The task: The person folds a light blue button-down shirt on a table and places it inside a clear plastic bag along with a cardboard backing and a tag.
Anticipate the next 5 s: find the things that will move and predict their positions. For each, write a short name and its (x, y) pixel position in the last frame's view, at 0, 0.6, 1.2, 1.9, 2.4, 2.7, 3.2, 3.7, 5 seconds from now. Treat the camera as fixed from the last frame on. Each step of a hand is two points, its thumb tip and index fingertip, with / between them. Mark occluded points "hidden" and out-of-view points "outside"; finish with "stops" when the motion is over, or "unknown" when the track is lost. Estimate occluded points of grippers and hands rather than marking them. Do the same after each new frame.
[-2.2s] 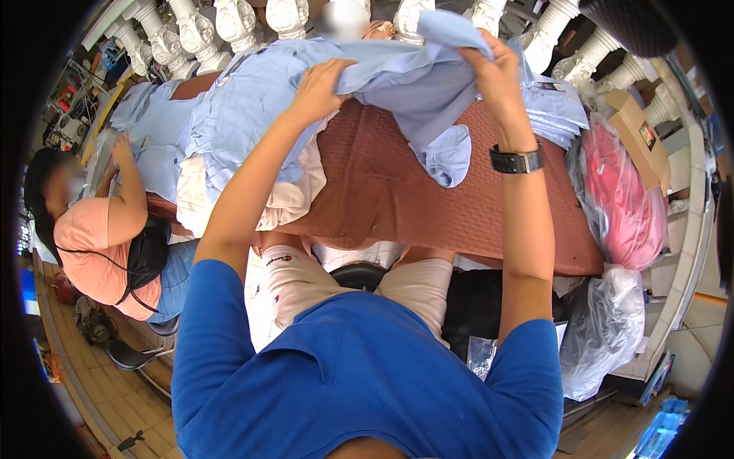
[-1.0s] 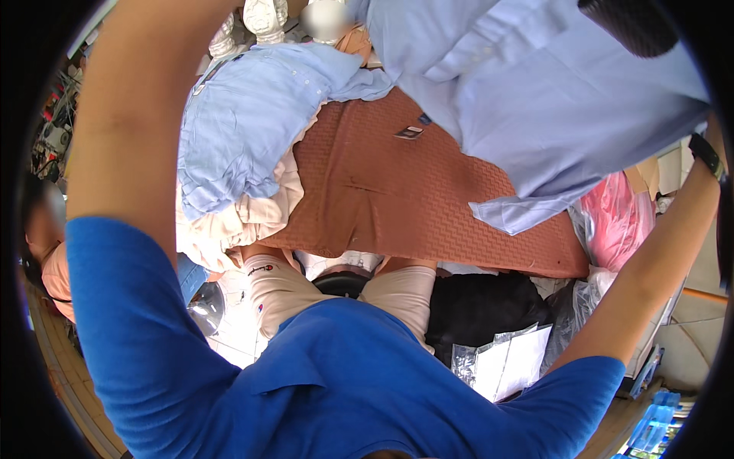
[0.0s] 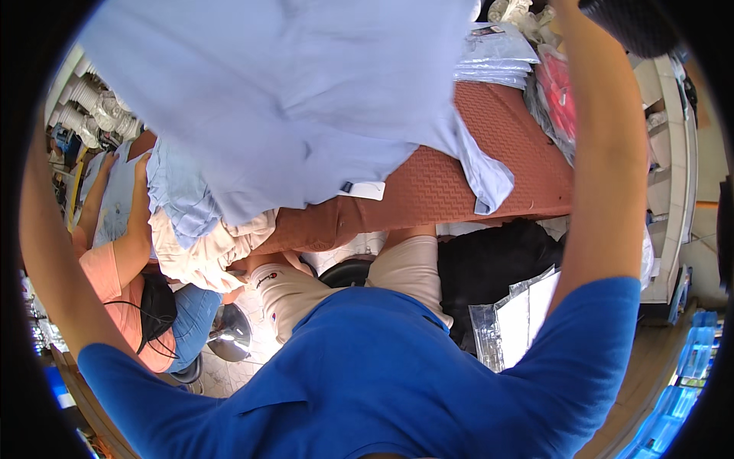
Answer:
light blue button-down shirt: (292, 98) (230, 76) (411, 151) (410, 161) (415, 166) (407, 166) (408, 165) (406, 160) (408, 167)
left hand: (160, 77)/(162, 67) outside (420, 210)/(424, 186) (270, 223)/(264, 217) (273, 291)/(256, 279) (296, 209)/(288, 197) (310, 118)/(289, 108) (320, 98)/(308, 91) (332, 70)/(330, 73)

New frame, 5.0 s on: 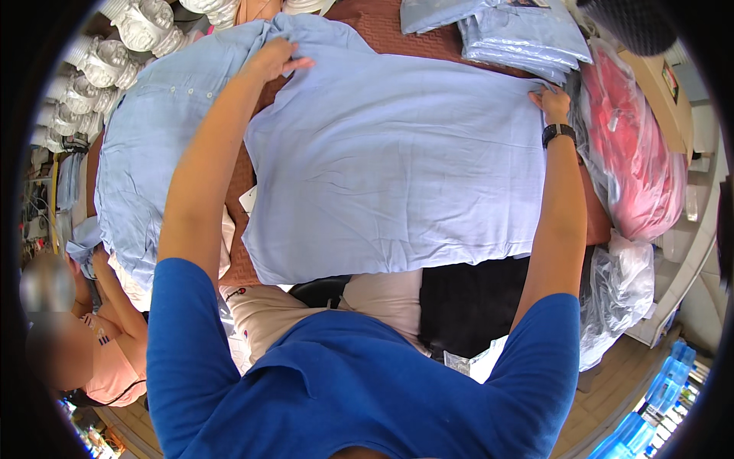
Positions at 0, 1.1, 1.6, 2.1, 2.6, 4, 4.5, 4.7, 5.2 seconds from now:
light blue button-down shirt: (396, 166) (391, 157) (395, 154) (395, 170) (394, 178) (392, 208) (373, 223) stops
clear plastic bag: (476, 363) (476, 363) (476, 363) (476, 363) (476, 363) (478, 388) outside (315, 341) (311, 243)
cardboard backing sheet: (489, 359) (489, 359) (489, 359) (489, 359) (489, 359) (495, 376) (379, 425) (322, 335) (315, 258)
left hand: (299, 40)/(299, 42) (214, 154)/(205, 144) (233, 166)/(226, 162) (272, 255)/(263, 257) (259, 267)/(241, 254) (293, 253)/(280, 225) (383, 363)/(409, 333) (293, 237)/(280, 213) (269, 177)/(245, 159)
right hand: (539, 85)/(546, 84) (511, 179)/(530, 168) (528, 185)/(553, 175) (534, 233)/(540, 227) (544, 234)/(554, 229) (540, 352)/(542, 351) (455, 370)/(452, 333) (427, 252)/(411, 201) (347, 146)/(348, 142)

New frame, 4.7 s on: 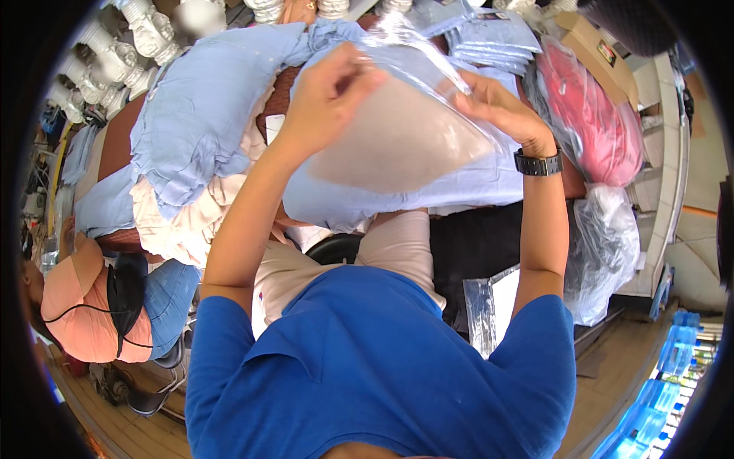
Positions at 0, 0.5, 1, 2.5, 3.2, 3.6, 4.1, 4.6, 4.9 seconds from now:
clear plastic bag: (401, 126) (354, 160) (347, 177) (343, 173) (342, 169) (346, 172) (351, 175) stops
cardboard backing sheet: (399, 140) (355, 174) (351, 186) (345, 184) (347, 182) (352, 183) stops
left hand: (380, 88)/(371, 80) (324, 111)/(315, 87) (359, 110)/(361, 98) (338, 94)/(335, 96) (346, 114)/(346, 98) (345, 107)/(346, 101) (343, 118)/(339, 112) (340, 112)/(338, 107) (342, 118)/(343, 113)
right hand: (456, 96)/(440, 89) (378, 102)/(377, 102) (366, 115)/(360, 106) (535, 142)/(526, 142) (354, 115)/(349, 108) (352, 128)/(346, 116) (358, 126)/(356, 131) (353, 109)/(349, 117) (352, 107)/(352, 115)

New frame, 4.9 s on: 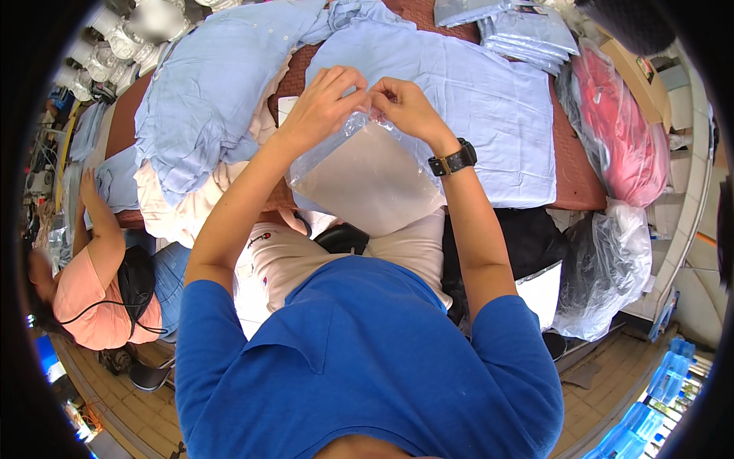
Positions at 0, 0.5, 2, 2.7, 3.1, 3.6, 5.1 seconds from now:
clear plastic bag: (367, 166) (355, 165) (391, 108) (379, 110) (384, 112) stops
cardboard backing sheet: (370, 178) (362, 173) (408, 104) (397, 109) (400, 111) (398, 111) (404, 115)
left hand: (360, 107)/(361, 103) (351, 93)/(349, 85) (308, 136)/(305, 137) (284, 122)/(289, 119) (325, 121)/(320, 119) (285, 90)/(282, 91) (292, 69)/(288, 73)
right hand: (372, 95)/(371, 102) (366, 132)/(366, 125) (374, 161)/(375, 139) (336, 142)/(334, 118) (335, 146)/(334, 121) (336, 146)/(335, 122) (342, 146)/(342, 123)

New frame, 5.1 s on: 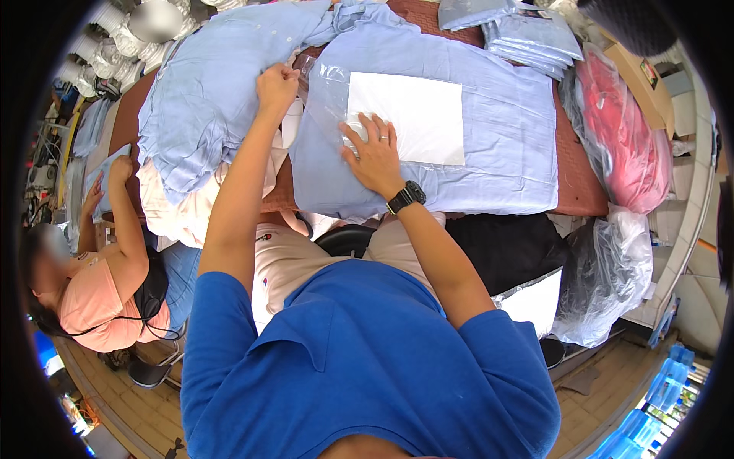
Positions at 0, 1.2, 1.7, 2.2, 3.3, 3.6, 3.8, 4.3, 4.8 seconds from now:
clear plastic bag: (388, 115) (392, 128) (420, 118) (471, 123) (533, 138) (561, 47) (563, 18) (560, 17) (555, 25)
cardboard backing sheet: (406, 118) (409, 127) (399, 114) (340, 97) (366, 103) stops
bagged folded blue shirt: (473, 13) (473, 13) (473, 13) (473, 13) (473, 13) (473, 13) (473, 13) outside outside
left hand: (294, 71)/(290, 75) (348, 96)/(354, 93) (353, 95)/(345, 97) (281, 77)/(280, 81) (449, 96)/(461, 80) (485, 11)/outside outside outside outside
right hand: (344, 149)/(344, 126) (464, 132)/(474, 127) (489, 126)/(490, 129) (550, 140)/(553, 141) (587, 156)/(585, 137) (630, 85)/(624, 63) (624, 44)/(619, 25) (595, 19)/(590, 7) (542, 23)/(548, 13)

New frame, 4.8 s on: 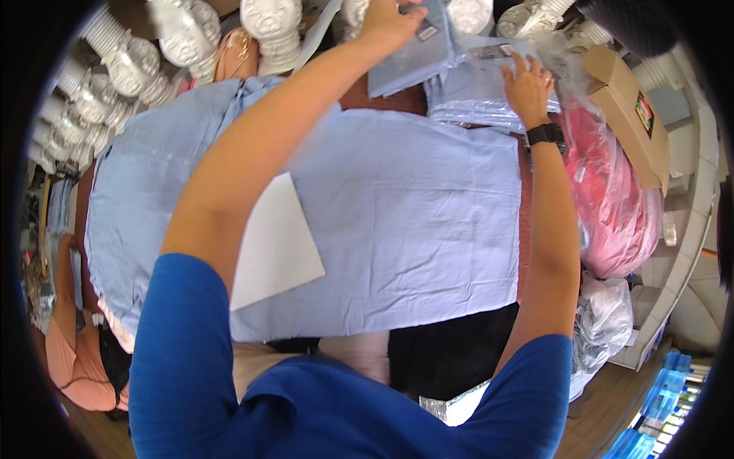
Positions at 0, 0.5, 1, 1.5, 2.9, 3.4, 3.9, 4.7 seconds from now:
clear plastic bag: (522, 69) (514, 99) stops
cardboard backing sheet: (273, 244) (244, 257) (228, 234) (264, 256) (271, 242) (272, 245) (274, 241) (268, 245)
bagged folded blue shirt: (415, 52) (383, 73) stops
left hand: (432, 33)/(427, 14) (207, 253)/(195, 242) (177, 231)/(176, 214) (214, 255)/(225, 238) (234, 253)/(231, 228) (262, 253)/(258, 231) (276, 254)/(272, 226) (276, 255)/(273, 226)
right hand: (505, 66)/(514, 50) (318, 226)/(325, 200) (340, 191)/(345, 170) (341, 244)/(343, 219) (337, 241)/(334, 219) (336, 242)/(332, 221) (338, 240)/(338, 218) (293, 252)/(291, 231)

